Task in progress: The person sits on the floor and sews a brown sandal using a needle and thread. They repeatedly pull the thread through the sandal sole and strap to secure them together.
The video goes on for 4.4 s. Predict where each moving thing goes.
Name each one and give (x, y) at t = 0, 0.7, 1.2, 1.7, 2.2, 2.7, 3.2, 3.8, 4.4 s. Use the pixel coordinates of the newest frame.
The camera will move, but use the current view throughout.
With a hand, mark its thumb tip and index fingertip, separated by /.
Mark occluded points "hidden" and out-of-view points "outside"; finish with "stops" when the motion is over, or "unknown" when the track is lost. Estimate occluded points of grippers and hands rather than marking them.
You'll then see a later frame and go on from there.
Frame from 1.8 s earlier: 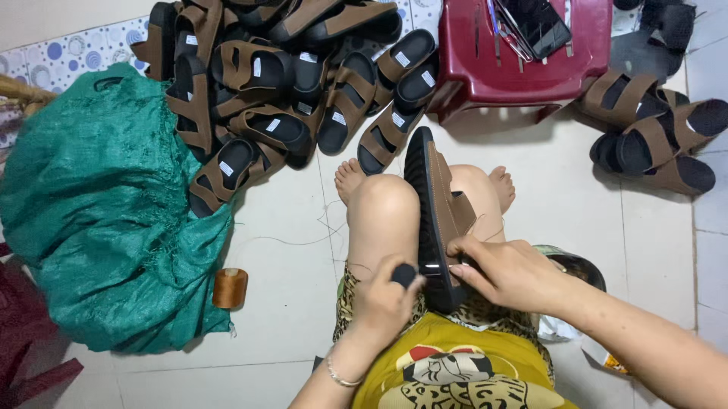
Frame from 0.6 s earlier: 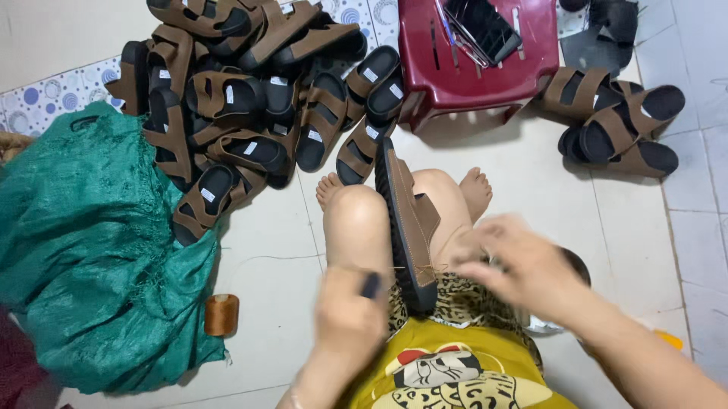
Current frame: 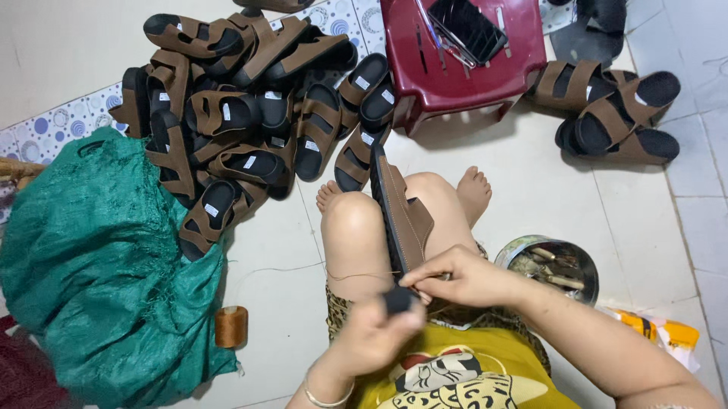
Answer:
sewing awl needle: (438, 276) (444, 272) (448, 269) (431, 264) (417, 260) (419, 263) (418, 259) (412, 262) (468, 242)
brown sewing thread: (370, 276) (388, 260) (360, 266) (359, 276) (441, 234) (441, 234) (441, 234) (384, 265) (406, 260)
left hand: (418, 316)/(417, 328) (371, 256)/(392, 244) (288, 232)/(303, 222) (291, 251)/(301, 261) (400, 288)/(377, 236) (414, 293)/(382, 230) (418, 287)/(394, 230) (377, 271)/(386, 264) (367, 275)/(364, 263)
right hand: (417, 288)/(399, 284) (454, 261)/(444, 228) (418, 266)/(409, 283) (450, 186)/(459, 223) (443, 272)/(415, 256) (449, 270)/(418, 260) (423, 263)/(420, 254) (419, 267)/(407, 243) (451, 255)/(433, 246)

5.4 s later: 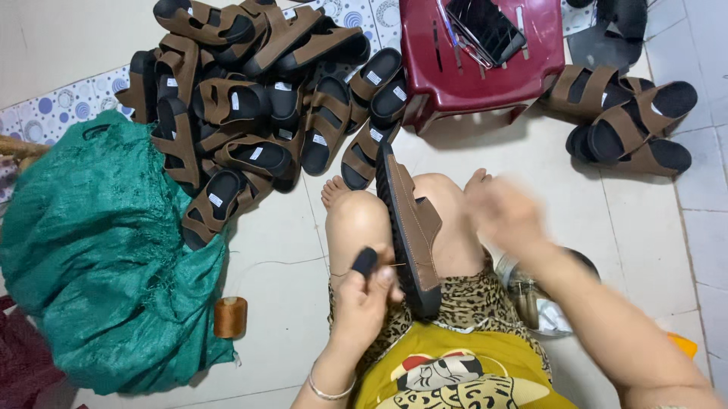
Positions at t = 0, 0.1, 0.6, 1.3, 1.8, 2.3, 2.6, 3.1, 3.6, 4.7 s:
sewing awl needle: hidden hidden hidden hidden (424, 258) (424, 258) (424, 257) (424, 257) (445, 256) hidden
brown sewing thread: (398, 265) (447, 246) (367, 248) (360, 270) (452, 214) (452, 214) (452, 214) (400, 268) (407, 261) (401, 256)
left hand: (389, 270)/(389, 251) (397, 292)/(378, 319) (323, 225)/(318, 205) (280, 247)/(290, 261) (408, 289)/(391, 244) (424, 295)/(395, 238) (423, 293)/(394, 240) (397, 303)/(403, 292) (394, 273)/(397, 257) (304, 263)/(287, 243)
right hand: (473, 211)/(473, 201) (558, 142)/(558, 144) (455, 283)/(452, 286) (469, 189)/(460, 202) (452, 271)/(423, 254) (461, 272)/(426, 255) (436, 269)/(440, 256) (429, 263)/(413, 235) (460, 257)/(429, 241) (494, 246)/(504, 260)

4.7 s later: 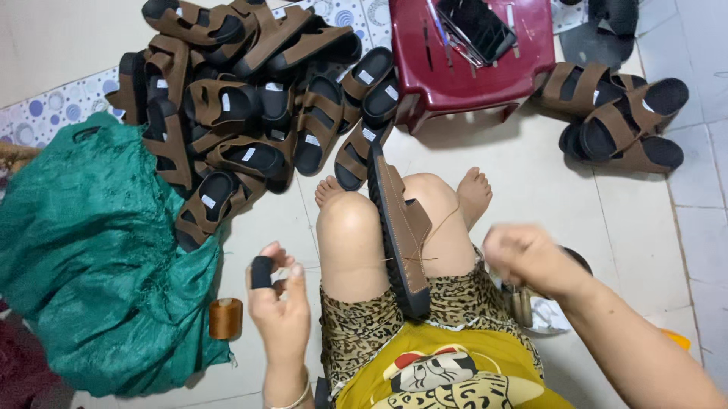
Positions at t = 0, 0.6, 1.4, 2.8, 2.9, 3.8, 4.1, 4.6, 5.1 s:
brown sandal with black sole: (400, 229) (401, 230) (401, 231) (395, 243) (395, 243) (403, 248) stops
sewing awl needle: hidden (485, 249) hidden (458, 283) (453, 282) (422, 275) (420, 276) stops
brown sewing thread: (392, 260) (431, 265) (453, 229) (357, 277) (352, 275) (450, 245) (450, 245) (450, 245) (391, 281)
left hand: (295, 268)/(279, 249) (427, 302)/(392, 249) (434, 292)/(382, 241) (245, 226)/(254, 215) (253, 227)/(262, 220) (413, 310)/(383, 246) (414, 309)/(389, 248) (421, 307)/(391, 247) (384, 308)/(385, 311)
right hand: (485, 250)/(496, 264) (460, 256)/(448, 246) (455, 262)/(434, 233) (428, 281)/(419, 303) (420, 247)/(414, 286) (449, 287)/(423, 271) (448, 286)/(421, 272) (433, 278)/(421, 267) (426, 277)/(422, 252)

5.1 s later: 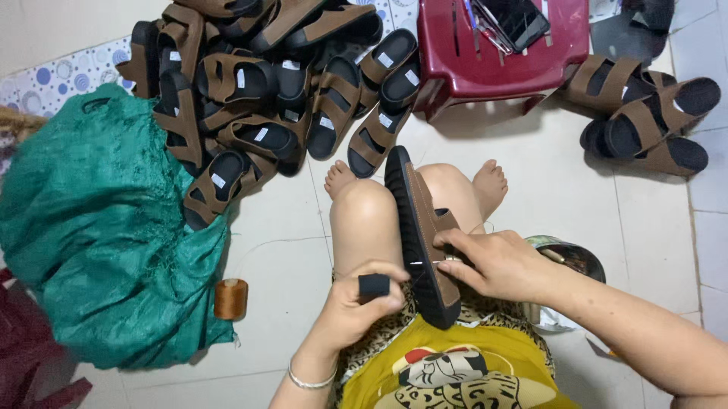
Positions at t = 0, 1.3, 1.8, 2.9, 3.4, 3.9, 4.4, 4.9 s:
sewing awl needle: (435, 261) (474, 244) (477, 249) hidden hidden hidden hidden hidden
brown sewing thread: (409, 270) (381, 262) (392, 269) (447, 251) (371, 244) (367, 264) (368, 260) (344, 264)
left hand: (401, 297)/(402, 300) (455, 286)/(452, 290) (418, 314)/(413, 325) (384, 286)/(410, 275) (286, 208)/(294, 189) (277, 217)/(293, 208) (267, 230)/(278, 239) (421, 298)/(403, 229)
right hand: (444, 267)/(439, 242) (450, 248)/(451, 258) (452, 257)/(438, 248) (503, 234)/(491, 214) (461, 256)/(450, 265) (463, 273)/(450, 292) (526, 193)/(521, 182) (459, 278)/(433, 254)

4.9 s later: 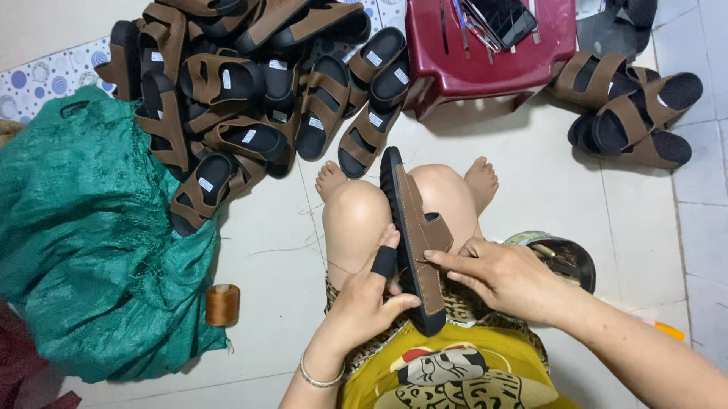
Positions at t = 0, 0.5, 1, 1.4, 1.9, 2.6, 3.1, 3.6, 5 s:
sewing awl needle: hidden hidden hidden (422, 259) (428, 263) (508, 247) (467, 256) (454, 260) (475, 216)
brown sewing thread: (339, 268) (339, 268) (339, 268) (339, 268) (418, 268) (413, 259) (368, 260) (375, 258) (359, 253)
left hand: (417, 301)/(397, 233) (424, 298)/(403, 235) (429, 294)/(403, 233) (423, 286)/(397, 242) (419, 283)/(419, 261) (375, 271)/(379, 259) (402, 304)/(394, 311) (423, 301)/(420, 314) (268, 217)/(284, 215)
right hand: (454, 280)/(428, 257) (457, 276)/(430, 255) (453, 277)/(430, 254) (431, 268)/(417, 240) (447, 273)/(432, 248) (541, 256)/(499, 228) (443, 261)/(432, 259) (428, 271)/(409, 262) (454, 213)/(443, 246)

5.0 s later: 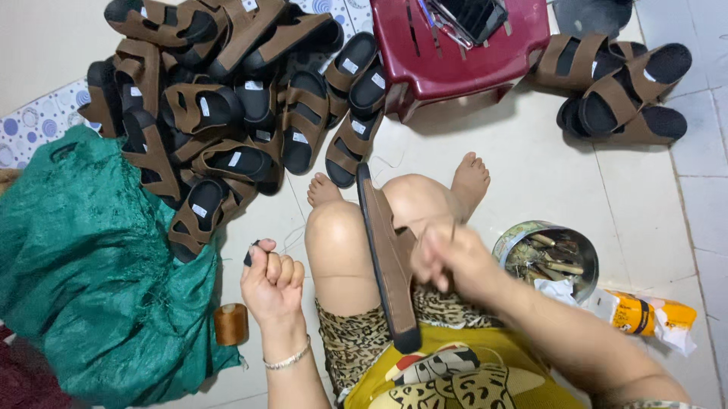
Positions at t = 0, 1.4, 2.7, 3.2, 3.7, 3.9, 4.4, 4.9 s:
sewing awl needle: (453, 231) hidden (407, 267) (473, 244) (456, 244) (457, 247) (447, 258) hidden
brown sewing thread: (346, 276) (322, 293) (386, 272) (411, 265) (424, 269) (426, 271) (419, 277) (418, 248)
left hand: (254, 249)/(268, 245) (415, 297)/(375, 238) (386, 281)/(384, 257) (377, 281)/(374, 258) (403, 279)/(402, 302) (419, 284)/(401, 292) (410, 307)/(408, 308) (320, 314)/(318, 307)
right hand: (430, 231)/(424, 263) (456, 279)/(415, 257) (410, 275)/(404, 248) (491, 248)/(459, 227) (426, 250)/(425, 259) (428, 251)/(424, 261) (422, 269)/(418, 282) (502, 166)/(500, 165)

